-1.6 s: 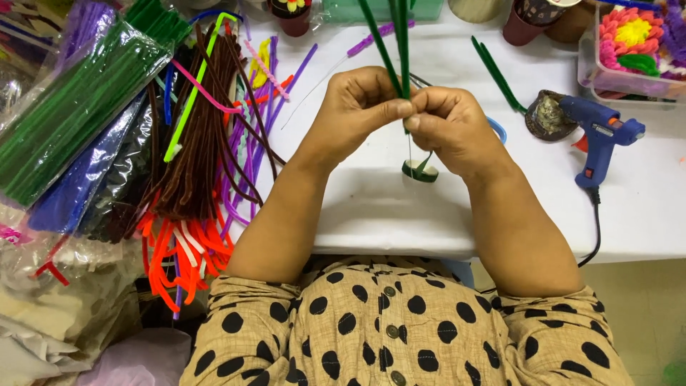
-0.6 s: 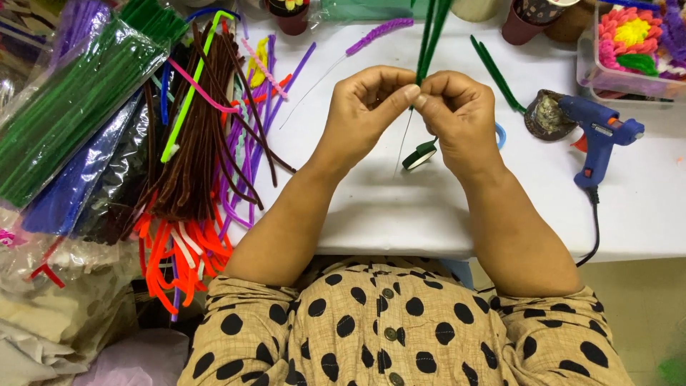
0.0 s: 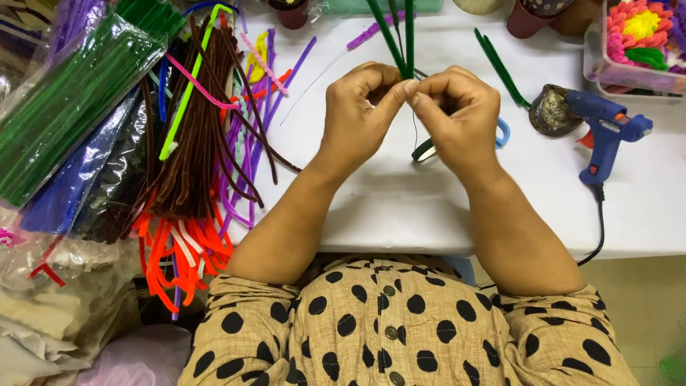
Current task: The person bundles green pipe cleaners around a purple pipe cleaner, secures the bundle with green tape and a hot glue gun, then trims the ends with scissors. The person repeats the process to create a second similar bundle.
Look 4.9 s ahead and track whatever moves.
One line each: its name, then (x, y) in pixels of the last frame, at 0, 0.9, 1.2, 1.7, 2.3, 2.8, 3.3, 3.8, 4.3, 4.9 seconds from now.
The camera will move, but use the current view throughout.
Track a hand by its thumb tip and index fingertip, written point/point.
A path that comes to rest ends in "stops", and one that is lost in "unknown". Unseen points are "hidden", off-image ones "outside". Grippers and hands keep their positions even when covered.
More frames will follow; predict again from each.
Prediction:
green and purple pipe cleaner flower bundle: (402, 45) (408, 51) (419, 44) (404, 46) (399, 49) (397, 49) (396, 45) (385, 43) (391, 42) (402, 40)
left hand: (414, 82)/(400, 97) (420, 97)/(417, 100) (417, 84)/(412, 92) (416, 93)/(404, 106) (415, 93)/(416, 98) (413, 96)/(417, 81) (405, 83)/(404, 38) (403, 83)/(407, 44) (414, 83)/(396, 27) (407, 81)/(380, 28)
right hand: (409, 87)/(415, 100) (420, 107)/(420, 110) (410, 91)/(420, 104) (413, 108)/(417, 109) (416, 105)/(414, 101) (409, 107)/(411, 109) (410, 101)/(414, 109) (409, 104)/(413, 109) (409, 99)/(410, 99) (404, 99)/(410, 105)

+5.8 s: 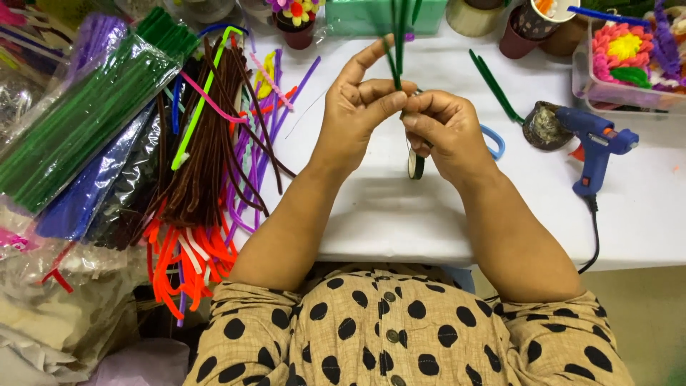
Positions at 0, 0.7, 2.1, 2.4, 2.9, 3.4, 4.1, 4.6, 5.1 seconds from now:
green and purple pipe cleaner flower bundle: (397, 56) (394, 48) (390, 46) (394, 41) (396, 40) (388, 44) (391, 44) (386, 42) (396, 44)
left hand: (406, 95)/(389, 40) (406, 95)/(384, 54) (406, 93)/(401, 76) (413, 100)/(405, 71) (412, 95)/(400, 76) (409, 93)/(405, 72) (406, 96)/(408, 72) (401, 87)/(403, 67) (404, 90)/(408, 71)

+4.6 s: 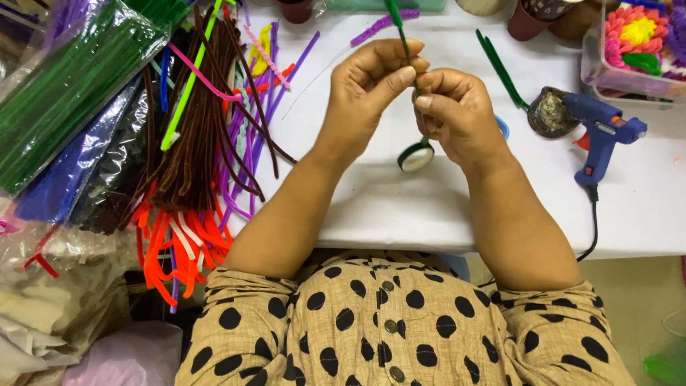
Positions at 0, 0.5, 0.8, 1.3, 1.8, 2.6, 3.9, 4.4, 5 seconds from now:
green and purple pipe cleaner flower bundle: (398, 21) (409, 24) (405, 37) (410, 46) (410, 48) (358, 85) (377, 214) (388, 219) (392, 217)
roll of green tape: (416, 158) (415, 161) (419, 125) (423, 141) (424, 151) (447, 115) (461, 110) stops
blue hot glue gun: (603, 127) (603, 127) (603, 127) (603, 127) (603, 127) (603, 127) (593, 123) (577, 123) (449, 127)
left hand: (413, 71)/(416, 50) (416, 74)/(420, 54) (415, 69)/(410, 54) (413, 71)/(420, 50) (421, 79)/(421, 43) (418, 86)/(421, 82) (375, 153)/(381, 156) stops
right hand: (419, 99)/(420, 95) (419, 101)/(423, 105) (413, 88)/(418, 96) (418, 96)/(421, 99) (415, 90)/(420, 97) (426, 87)/(428, 79) (570, 153)/(579, 149) (563, 145)/(562, 133) (447, 148)/(448, 144)

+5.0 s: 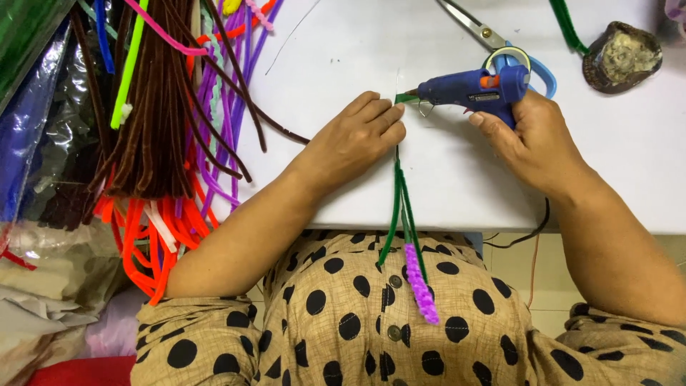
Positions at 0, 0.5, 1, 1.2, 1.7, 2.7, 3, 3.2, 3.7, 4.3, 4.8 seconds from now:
green and purple pipe cleaner flower bundle: (402, 202) (404, 202) (403, 202) (404, 202) (404, 201) (357, 74) (365, 81) (365, 76) (332, 31) (309, 29) (262, 28)
roll of green tape: (508, 62) (508, 62) (508, 62) (508, 62) (508, 62) (508, 62) (508, 62) (508, 62) (471, 120) (449, 152) (444, 146)
blue hot glue gun: (485, 90) (475, 89) (475, 88) (478, 87) (490, 96) (631, 92) (638, 102) stops
left hand: (383, 121)/(391, 129) (383, 124)/(392, 129) (385, 121)/(391, 129) (385, 124)/(393, 129) (385, 122)/(394, 127) (377, 90)/(385, 75) (380, 90)/(389, 75) (379, 88)/(387, 73) (371, 78)/(389, 89) (372, 81)/(383, 91) (357, 65)/(373, 62)
right hand: (477, 115)/(479, 108) (469, 114)/(489, 126) (471, 115)/(483, 109) (474, 114)/(489, 112) (488, 125)/(491, 94) (607, 117)/(657, 53) (408, 117)/(426, 80) (403, 85)/(410, 82) (420, 102)/(425, 108) (417, 128)/(411, 114) (444, 105)/(423, 90)

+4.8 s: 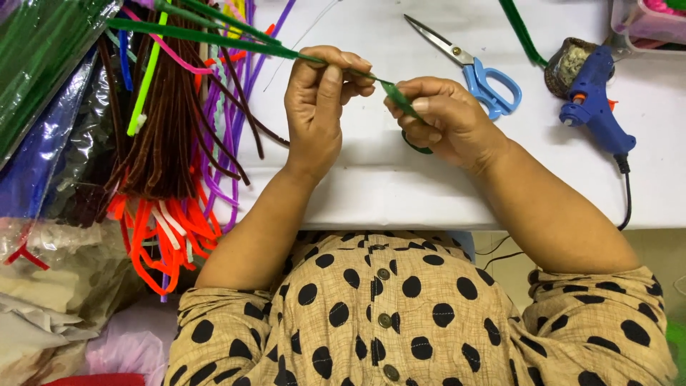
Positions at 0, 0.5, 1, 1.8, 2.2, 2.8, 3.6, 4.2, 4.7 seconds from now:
green and purple pipe cleaner flower bundle: (257, 41) (250, 75) (265, 54) (283, 42) (276, 36) (246, 43) (208, 56) (251, 101) (279, 4)
roll of green tape: (418, 143) (421, 138) (436, 108) (434, 138) (429, 153) (427, 146) (387, 137) (458, 123) (428, 171)
left hand: (334, 69)/(347, 67) (342, 81)/(358, 79) (347, 81)/(362, 80) (346, 90)/(355, 92) (351, 81)/(359, 86) (332, 74)/(347, 82) (331, 71)/(359, 78) (363, 88)/(386, 91) (351, 70)/(375, 78)
right hand: (415, 107)/(396, 95) (406, 105)/(401, 104) (404, 100)/(408, 91) (414, 110)/(406, 124) (411, 132)/(402, 145) (407, 124)/(390, 106) (397, 100)/(396, 92) (429, 81)/(429, 83) (412, 119)/(409, 123)

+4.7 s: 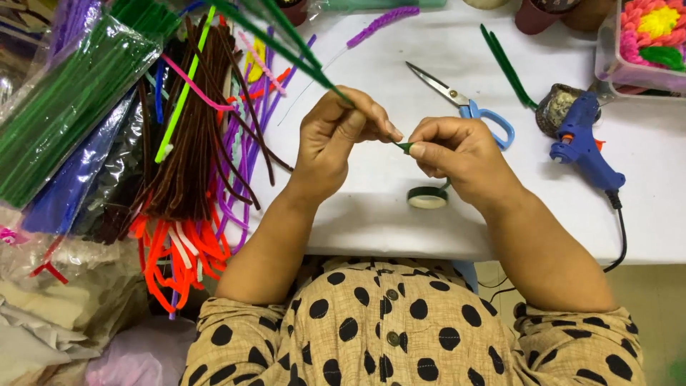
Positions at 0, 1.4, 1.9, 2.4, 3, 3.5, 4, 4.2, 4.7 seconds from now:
green and purple pipe cleaner flower bundle: (300, 56) (268, 194) (282, 224) (294, 231) (297, 214) (299, 221) (302, 224) (303, 224) (323, 224)
roll of green tape: (428, 197) (414, 189) (420, 190) (420, 165) (422, 130) stops
blue-handled scissors: (461, 102) (461, 102) (461, 102) (461, 102) (464, 102) (428, 189) (389, 199) (385, 196) (376, 192)
left hand: (359, 108)/(379, 115) (372, 135)/(385, 139) (385, 165)/(393, 172) (384, 147)/(386, 153) (357, 129)/(357, 135) (349, 134)/(357, 128) stops
right hand: (413, 150)/(411, 153) (403, 156)/(403, 157) (399, 156)/(402, 161) (421, 112)/(420, 114) (476, 141)/(493, 125) (459, 226)/(444, 224) (415, 236)/(399, 245) (408, 231)/(399, 241) (386, 234)/(389, 242)

